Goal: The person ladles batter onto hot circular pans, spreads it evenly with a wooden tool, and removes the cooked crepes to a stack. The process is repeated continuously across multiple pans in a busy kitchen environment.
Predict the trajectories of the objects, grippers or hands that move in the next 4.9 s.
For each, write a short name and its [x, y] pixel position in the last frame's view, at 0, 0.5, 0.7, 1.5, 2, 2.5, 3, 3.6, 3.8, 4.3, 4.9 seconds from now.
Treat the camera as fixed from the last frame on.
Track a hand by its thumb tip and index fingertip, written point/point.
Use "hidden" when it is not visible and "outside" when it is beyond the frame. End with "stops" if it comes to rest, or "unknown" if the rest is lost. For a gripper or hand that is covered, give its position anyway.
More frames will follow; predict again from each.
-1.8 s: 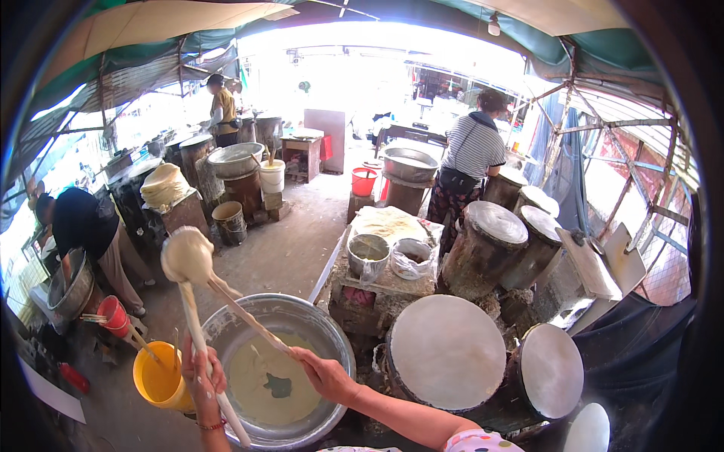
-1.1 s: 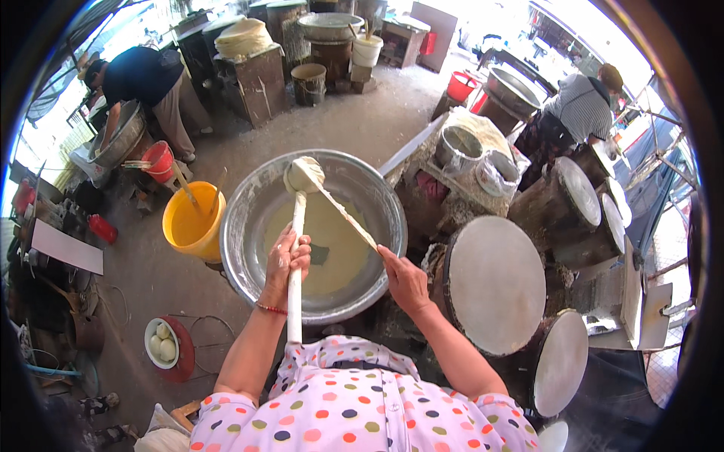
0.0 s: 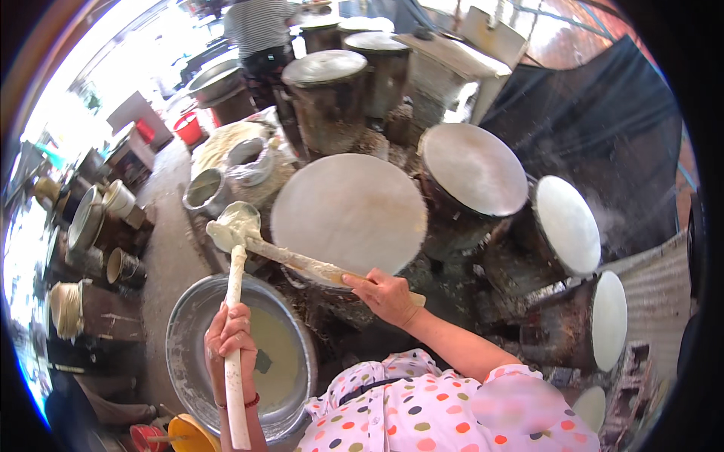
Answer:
metal ladle with long white handle: [233, 322] [491, 180] [513, 176] [468, 165] [466, 164] [463, 171] [448, 172] [431, 180] [425, 184] [367, 253] [431, 257]
flat wooden spreader stick: [315, 268] [512, 232] [534, 224] [515, 219] [494, 190] [492, 186] [502, 183] [471, 168] [499, 164] [475, 164] [481, 172]
left hand: [220, 305]/[228, 309] [483, 166]/[492, 168] [515, 158]/[518, 156] [471, 165]/[476, 147] [470, 168]/[464, 152] [468, 174]/[458, 161] [453, 172]/[442, 163] [440, 181]/[436, 182] [435, 182]/[429, 182] [359, 231]/[333, 222] [437, 245]/[418, 237]
right hand: [359, 291]/[348, 278] [521, 280]/[526, 266] [531, 253]/[531, 245] [512, 231]/[515, 224] [493, 199]/[494, 192] [493, 199]/[493, 191] [506, 196]/[505, 191] [495, 195]/[491, 187] [506, 180]/[502, 174] [497, 178]/[490, 175] [507, 183]/[499, 178]

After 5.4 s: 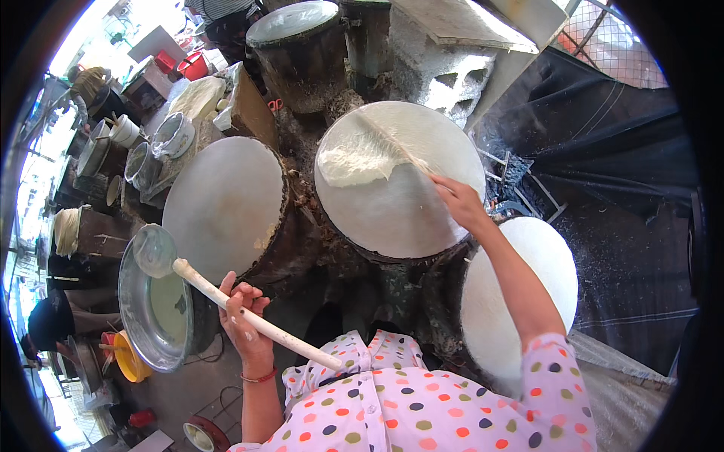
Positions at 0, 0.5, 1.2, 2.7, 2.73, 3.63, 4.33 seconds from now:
metal ladle with long white handle: [228, 304] [236, 289] [163, 284] [188, 301] [190, 301] [200, 302] [216, 286]
flat wooden spreader stick: [414, 162] [425, 217] [310, 209] [389, 286] [395, 287] [435, 259] [433, 234]
left hand: [238, 291]/[233, 272] [244, 279]/[243, 258] [175, 282]/[177, 263] [202, 302]/[208, 282] [202, 302]/[207, 283] [214, 303]/[217, 281] [229, 291]/[234, 269]
right hand: [437, 195]/[432, 184] [431, 250]/[431, 233] [305, 224]/[308, 219] [381, 317]/[378, 320] [391, 318]/[386, 322] [428, 293]/[432, 295] [419, 262]/[429, 250]

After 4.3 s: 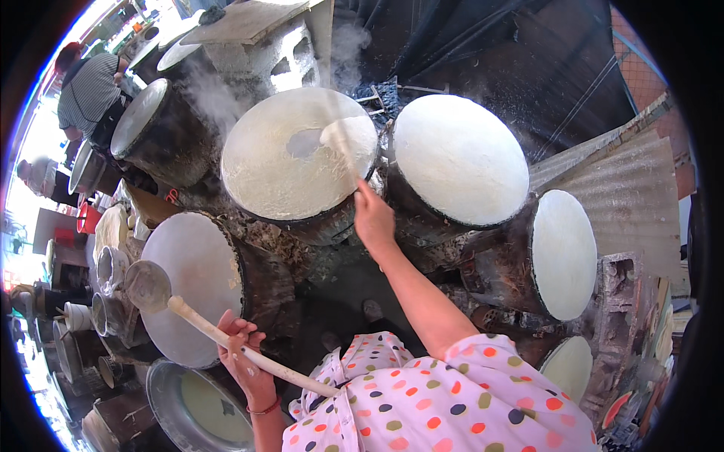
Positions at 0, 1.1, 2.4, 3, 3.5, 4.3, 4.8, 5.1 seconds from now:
metal ladle with long white handle: [223, 339] [222, 283] [257, 274] [280, 256] [370, 308] [525, 357] [545, 361] [542, 372]
flat wooden spreader stick: [351, 167] [370, 163] [344, 175] [376, 257] [527, 393] outside outside outside
large round cooked crepe: [568, 367] [568, 367] [568, 367] [568, 367] [555, 401] outside outside outside
left hand: [235, 333]/[226, 315] [232, 276]/[229, 259] [243, 243]/[248, 241] [280, 232]/[284, 243] [378, 284]/[375, 295] [544, 339]/[537, 351] [560, 348]/[556, 357] [558, 359]/[554, 367]
right hand: [358, 195]/[359, 182] [375, 174]/[372, 167] [348, 206]/[348, 191] [366, 316]/[374, 303] [506, 417]/[524, 415] outside outside outside

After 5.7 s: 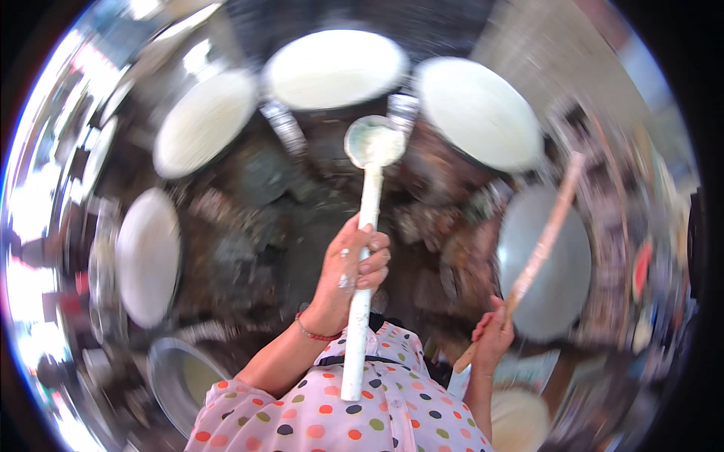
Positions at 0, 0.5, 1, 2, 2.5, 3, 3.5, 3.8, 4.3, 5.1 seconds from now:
metal ladle with long white handle: [365, 254] [216, 404] [272, 424] [258, 395] [224, 421] [194, 442] [174, 433] [138, 390] [158, 268] [130, 296]
flat wooden spreader stick: [532, 266] [186, 354] [235, 389] [240, 378] [206, 395] [163, 407] [150, 362] [154, 299] [184, 215] [185, 241]
left hand: [370, 229]/[377, 217] [204, 401]/[203, 399] [262, 426]/[263, 425] [252, 396]/[253, 404] [222, 426]/[217, 422] [186, 449]/[182, 443] [160, 433]/[163, 431] [123, 381]/[126, 384] [149, 258]/[145, 253] [133, 294]/[118, 286]
right hand: [501, 307]/[492, 298] [204, 344]/[197, 342] [229, 378]/[233, 379] [238, 375]/[243, 375] [211, 374]/[208, 376] [172, 379]/[164, 386] [165, 338]/[151, 346] [187, 276]/[170, 279] [221, 223]/[208, 213] [191, 257]/[193, 246]

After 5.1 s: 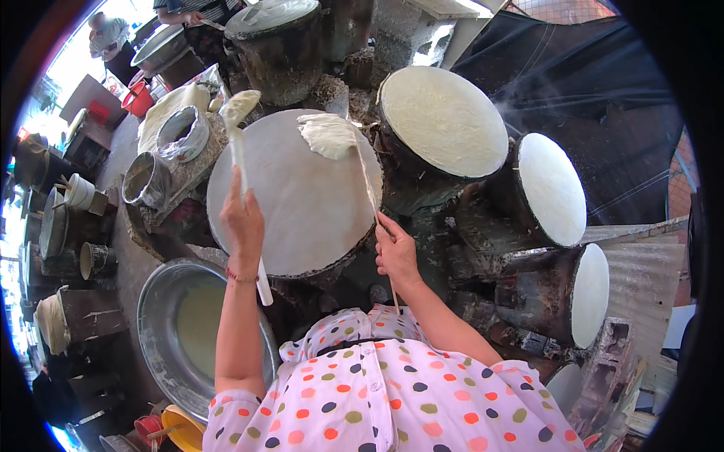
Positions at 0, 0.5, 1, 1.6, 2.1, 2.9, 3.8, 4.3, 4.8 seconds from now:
metal ladle with long white handle: [242, 192] [253, 215] [239, 225] [217, 247] [210, 266] [253, 317] [270, 323] [261, 315] [222, 367]
flat wooden spreader stick: [373, 206] [307, 199] [293, 194] [302, 201] [346, 183] [298, 191] [282, 178] [323, 205] [255, 268]
left hand: [249, 193]/[236, 165] [261, 232]/[244, 204] [250, 239]/[231, 216] [229, 259]/[209, 241] [220, 278]/[202, 260] [270, 321]/[241, 316] [288, 326]/[255, 324] [276, 320]/[244, 312] [237, 380]/[213, 362]
right hand: [372, 229]/[372, 216] [330, 224]/[327, 206] [314, 223]/[309, 209] [348, 223]/[339, 207] [351, 193]/[345, 177] [352, 189]/[337, 183] [320, 179]/[306, 176] [373, 217]/[358, 206] [269, 288]/[263, 277]

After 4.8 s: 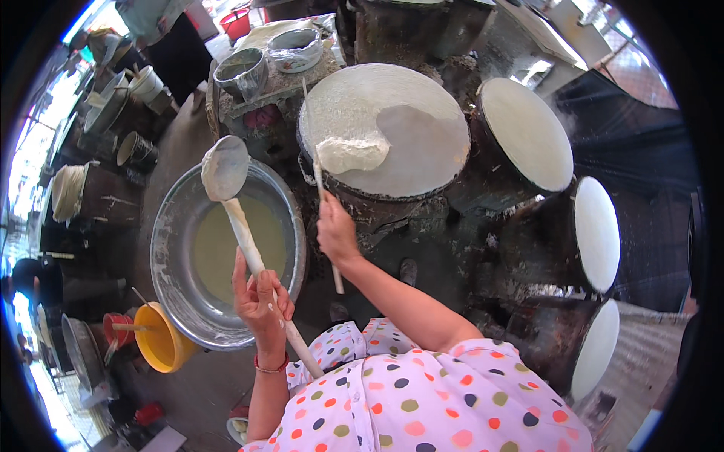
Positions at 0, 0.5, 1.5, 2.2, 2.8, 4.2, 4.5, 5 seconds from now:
metal ladle with long white handle: [251, 254] [240, 274] [305, 262] [328, 255] [340, 255] [326, 208] [330, 193] [376, 195]
flat wooden spreader stick: [320, 183] [381, 228] [442, 220] [432, 211] [458, 158] [403, 159] [456, 160] [428, 205]
left hand: [262, 273]/[242, 247] [249, 294]/[234, 263] [312, 275]/[291, 242] [337, 269]/[315, 239] [348, 266]/[320, 242] [332, 216]/[314, 189] [337, 191]/[315, 166] [386, 188]/[363, 164]
right hand: [327, 206]/[323, 197] [383, 248]/[370, 246] [451, 246]/[439, 250] [463, 244]/[459, 243] [480, 183]/[480, 186] [424, 197]/[423, 185] [456, 173]/[451, 169] [430, 225]/[428, 209]

